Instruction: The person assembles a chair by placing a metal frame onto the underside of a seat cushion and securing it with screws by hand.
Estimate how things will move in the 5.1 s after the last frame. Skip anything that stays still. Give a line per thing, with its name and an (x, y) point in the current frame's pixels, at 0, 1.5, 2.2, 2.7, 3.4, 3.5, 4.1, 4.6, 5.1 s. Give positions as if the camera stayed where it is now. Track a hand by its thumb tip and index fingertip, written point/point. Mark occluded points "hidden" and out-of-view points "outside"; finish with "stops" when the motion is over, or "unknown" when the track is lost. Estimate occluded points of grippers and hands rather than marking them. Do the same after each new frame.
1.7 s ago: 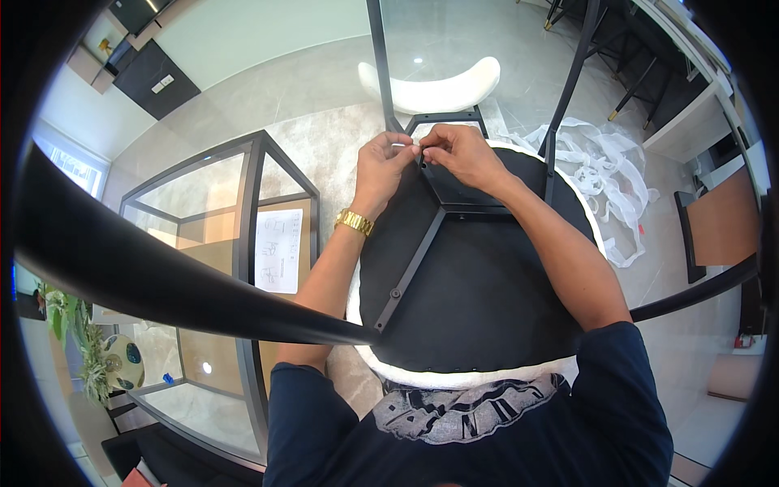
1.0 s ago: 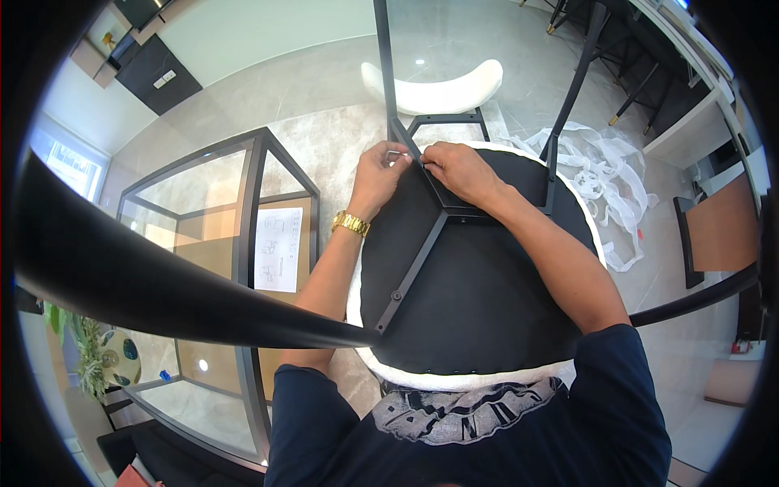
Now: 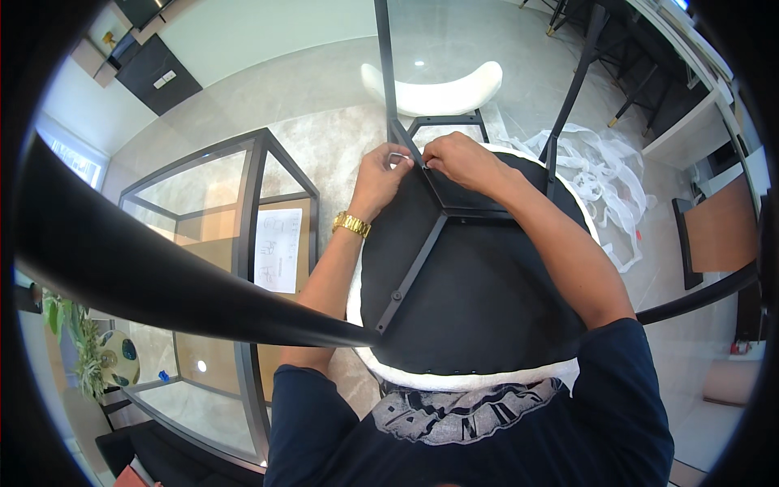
silver Allen key: (398, 156) (389, 154) (392, 152) (391, 152) (390, 153) (391, 150) (420, 138) (418, 155) (432, 169)
left hand: (409, 162)/(408, 155) (398, 156)/(401, 149) (391, 151)/(396, 143) (383, 148)/(384, 146) (388, 151)/(390, 148) (388, 150)/(390, 147) (414, 138)/(420, 134) (418, 157)/(421, 154) (421, 157)/(425, 159)
right hand: (429, 165)/(429, 160) (416, 163)/(437, 162) (417, 165)/(430, 158) (422, 172)/(432, 163) (415, 172)/(427, 164) (419, 170)/(427, 162) (422, 146)/(414, 154) (436, 157)/(434, 154) (440, 185)/(428, 171)

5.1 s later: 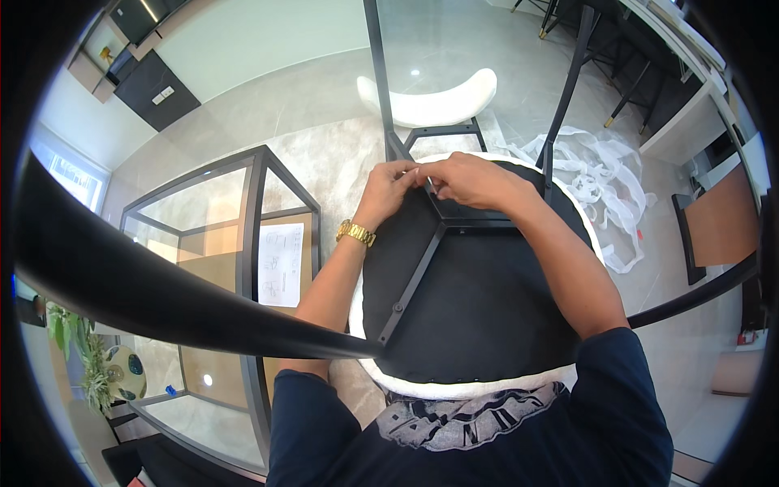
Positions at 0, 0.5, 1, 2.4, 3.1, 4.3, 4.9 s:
silver Allen key: (430, 183) (421, 167) hidden hidden (424, 186) (425, 165) (433, 171)
left hand: (418, 170)/(423, 173) (381, 164)/(379, 154) (395, 186)/(408, 181) (389, 191)/(402, 180) (393, 193)/(410, 184) (379, 178)/(381, 165) (378, 180)/(380, 167)
right hand: (438, 198)/(426, 185) (411, 157)/(417, 156) (419, 194)/(420, 183) (415, 194)/(414, 183) (438, 202)/(437, 197) (446, 154)/(425, 160) (464, 169)/(443, 175)

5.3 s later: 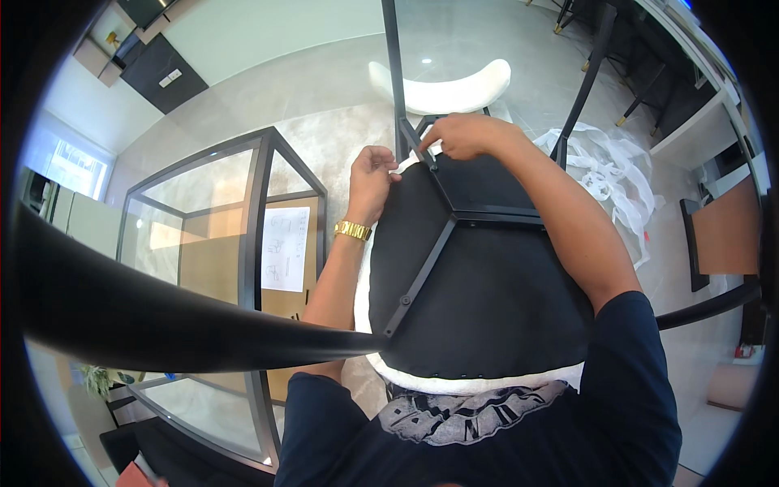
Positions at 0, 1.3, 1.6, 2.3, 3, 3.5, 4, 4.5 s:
left hand: (389, 166)/(390, 153) (406, 185)/(421, 175) (404, 190)/(420, 179) (411, 206)/(427, 180) (410, 205)/(431, 172) stops
right hand: (454, 147)/(429, 151) (415, 180)/(428, 162) (407, 174)/(420, 161) (411, 174)/(429, 169) (429, 151)/(429, 147) (424, 154)/(428, 154) (418, 161)/(423, 156) (419, 153)/(427, 154)

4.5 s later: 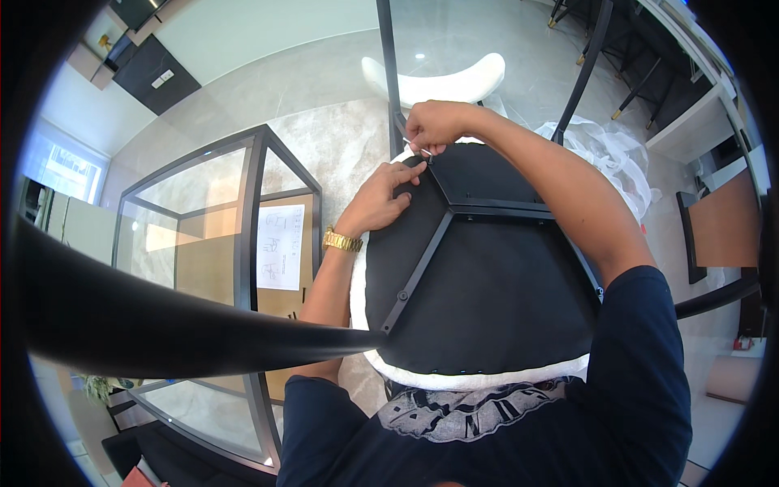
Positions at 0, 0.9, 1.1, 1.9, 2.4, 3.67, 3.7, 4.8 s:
left hand: (406, 199)/(423, 166) (406, 200)/(424, 167) (405, 198)/(426, 166) (389, 176)/(397, 162) (383, 179)/(386, 164) (418, 172)/(401, 167) (419, 171)/(402, 167) (361, 186)/(358, 180)
right hand: (414, 148)/(422, 149) (434, 153)/(432, 146) (442, 157)/(443, 145) (441, 185)/(434, 168) (412, 181)/(429, 165) (414, 150)/(429, 145) (414, 146)/(428, 143) (423, 134)/(429, 138)

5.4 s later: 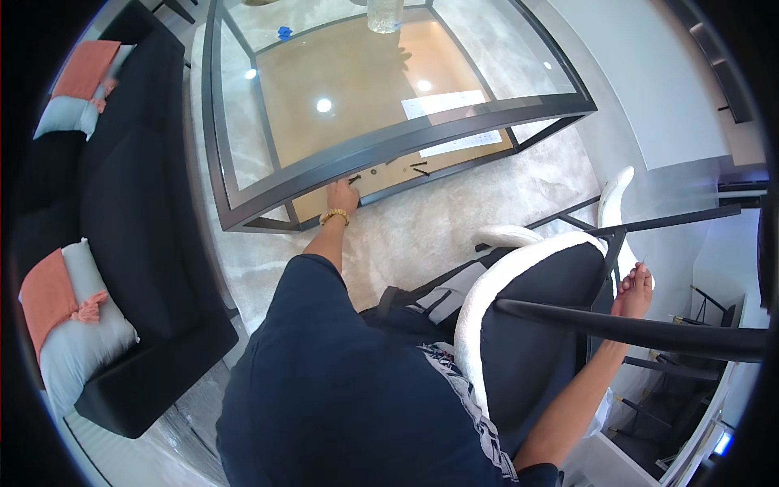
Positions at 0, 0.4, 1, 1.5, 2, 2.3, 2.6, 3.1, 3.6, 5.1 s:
silver Allen key: (637, 267) (626, 314) (579, 342) (553, 373) (566, 371) stops
left hand: (352, 188)/(347, 175) (358, 183)/(354, 181) (362, 187)/(363, 185) (363, 175)/(360, 174) (373, 171)/(366, 175) (366, 174)/(360, 178) (368, 177)/(366, 173) (368, 175)/(371, 167) (362, 171)/(361, 171) (356, 173)/(352, 171)
right hand: (643, 266)/(637, 265) (624, 322)/(622, 319) (575, 353)/(575, 344) (554, 382)/(555, 376) (569, 381)/(569, 372) stops

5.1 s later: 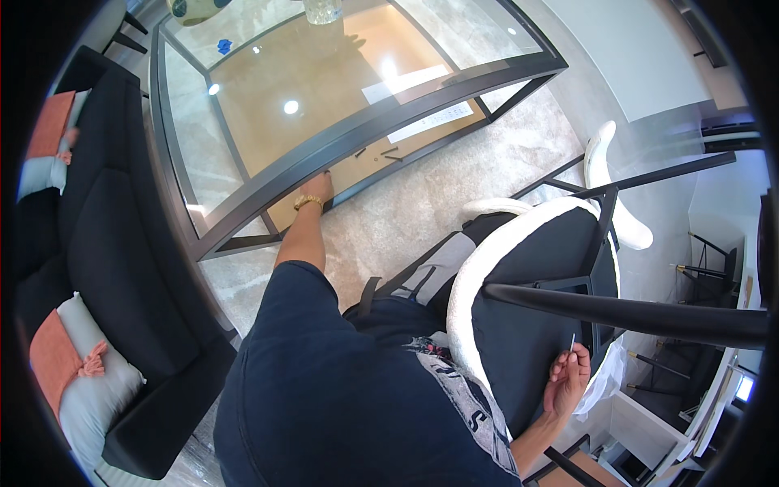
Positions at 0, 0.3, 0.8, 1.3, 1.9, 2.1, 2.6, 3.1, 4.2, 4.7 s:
silver Allen key: (572, 343) (573, 343) (572, 343) (573, 343) (573, 344) (572, 362) (565, 427) (567, 410) (570, 402) (570, 394)
small black washer: hidden hidden hidden hidden hidden hidden (546, 394) (554, 384) (557, 380) (551, 376)
left hand: (328, 171)/(324, 169) (329, 163)/(327, 162) (345, 154)/(343, 150) (343, 156)/(340, 152) (341, 168)/(343, 171) (381, 209)/(389, 217) (543, 400)/(539, 394) (587, 327)/(564, 359) (570, 348)/(569, 356) (567, 355)/(567, 366)

